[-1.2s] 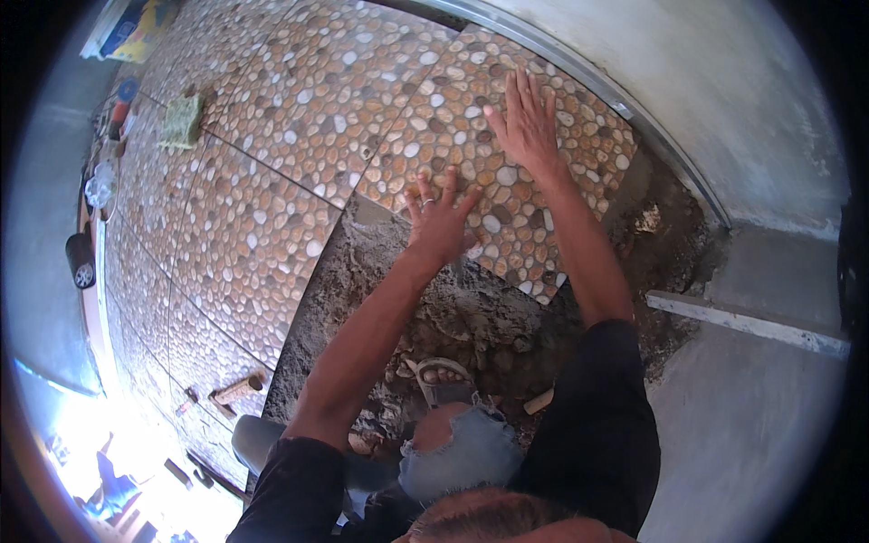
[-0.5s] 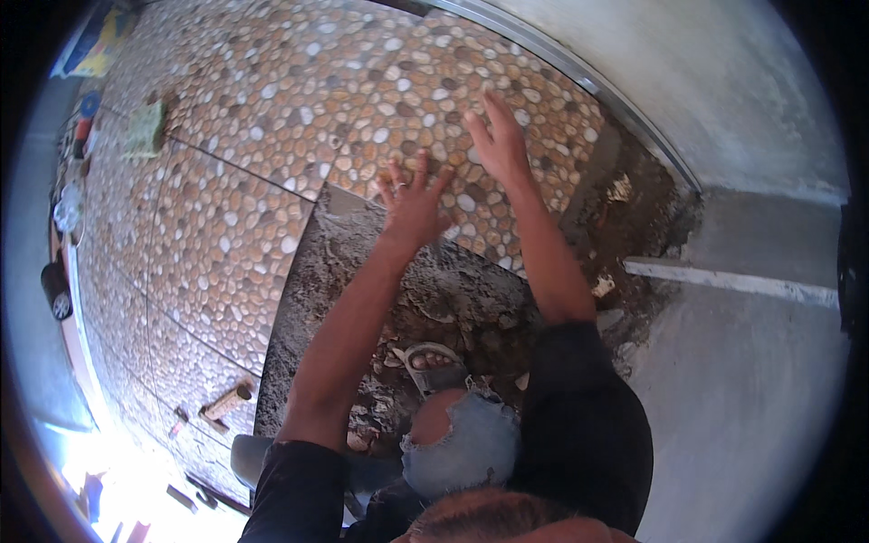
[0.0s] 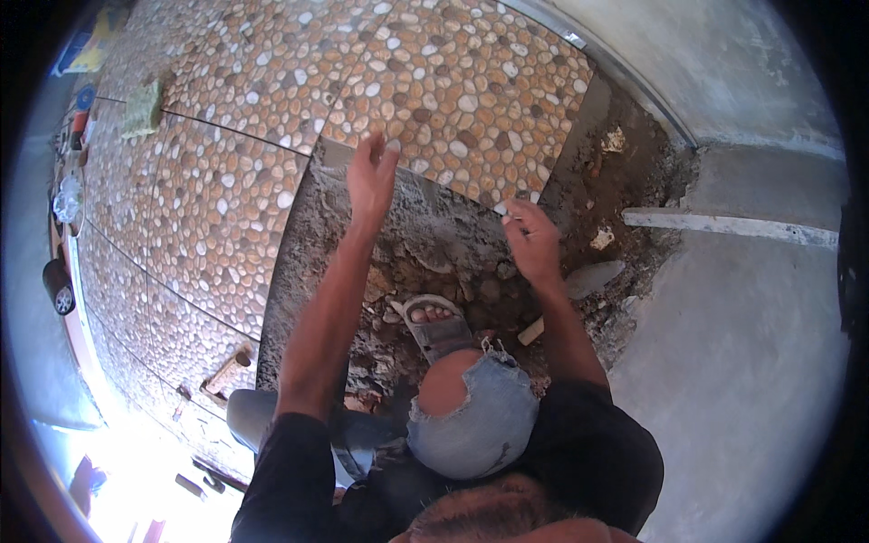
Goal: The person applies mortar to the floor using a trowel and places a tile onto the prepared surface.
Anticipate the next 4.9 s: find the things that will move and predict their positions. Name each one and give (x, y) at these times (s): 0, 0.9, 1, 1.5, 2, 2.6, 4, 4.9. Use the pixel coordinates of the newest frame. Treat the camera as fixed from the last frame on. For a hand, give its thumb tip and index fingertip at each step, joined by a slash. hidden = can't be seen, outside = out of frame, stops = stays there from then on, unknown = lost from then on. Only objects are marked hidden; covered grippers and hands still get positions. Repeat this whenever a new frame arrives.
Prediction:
pebble-patterned square tile: (458, 98) (456, 102) (462, 102) (463, 102) (473, 106) (507, 156) (322, 350) (275, 291)
left hand: (393, 154)/(377, 138) (418, 168)/(405, 158) (418, 165)/(398, 162) (395, 168)/(384, 168) (394, 169)/(392, 169) (407, 225)/(404, 229) (301, 401)/(309, 401) (285, 410)/(281, 407)
right hand: (509, 222)/(508, 207) (585, 64)/(594, 66) (594, 62)/(601, 65) (594, 57)/(597, 62) (608, 62)/(601, 65) (651, 49)/(642, 51) (234, 266)/(256, 255) (280, 174)/(276, 149)

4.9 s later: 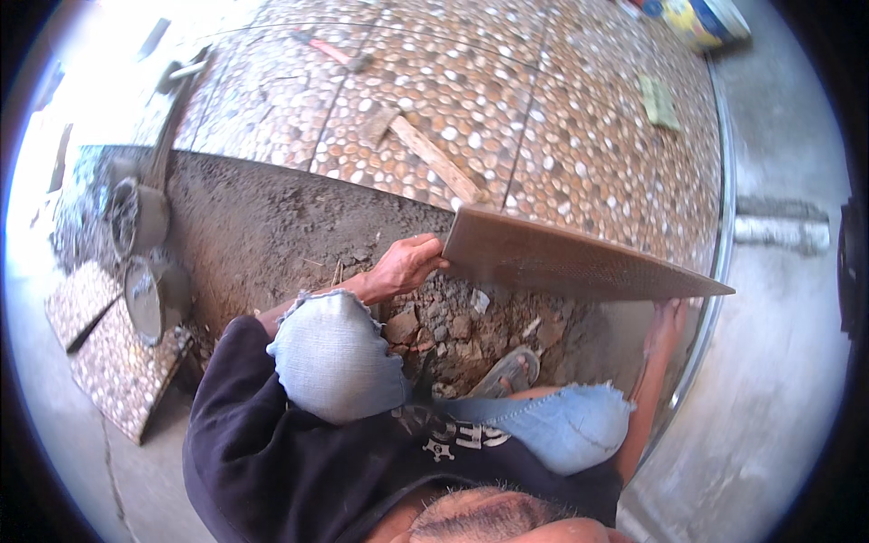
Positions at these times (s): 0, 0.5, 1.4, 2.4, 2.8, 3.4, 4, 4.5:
pebble-patterned square tile: (570, 262) (439, 194) (418, 195) (429, 199) (441, 196) (448, 196) (440, 195) (440, 194)
left hand: (440, 264)/(438, 256) (335, 201)/(338, 203) (331, 174)/(331, 172) (137, 363)/(147, 361) (133, 331)/(140, 332) (135, 330)/(136, 325) stops
right hand: (676, 301)/(675, 287) (577, 197)/(568, 198) (543, 196)/(538, 201) (545, 200)/(544, 206) (554, 214)/(554, 218) stops

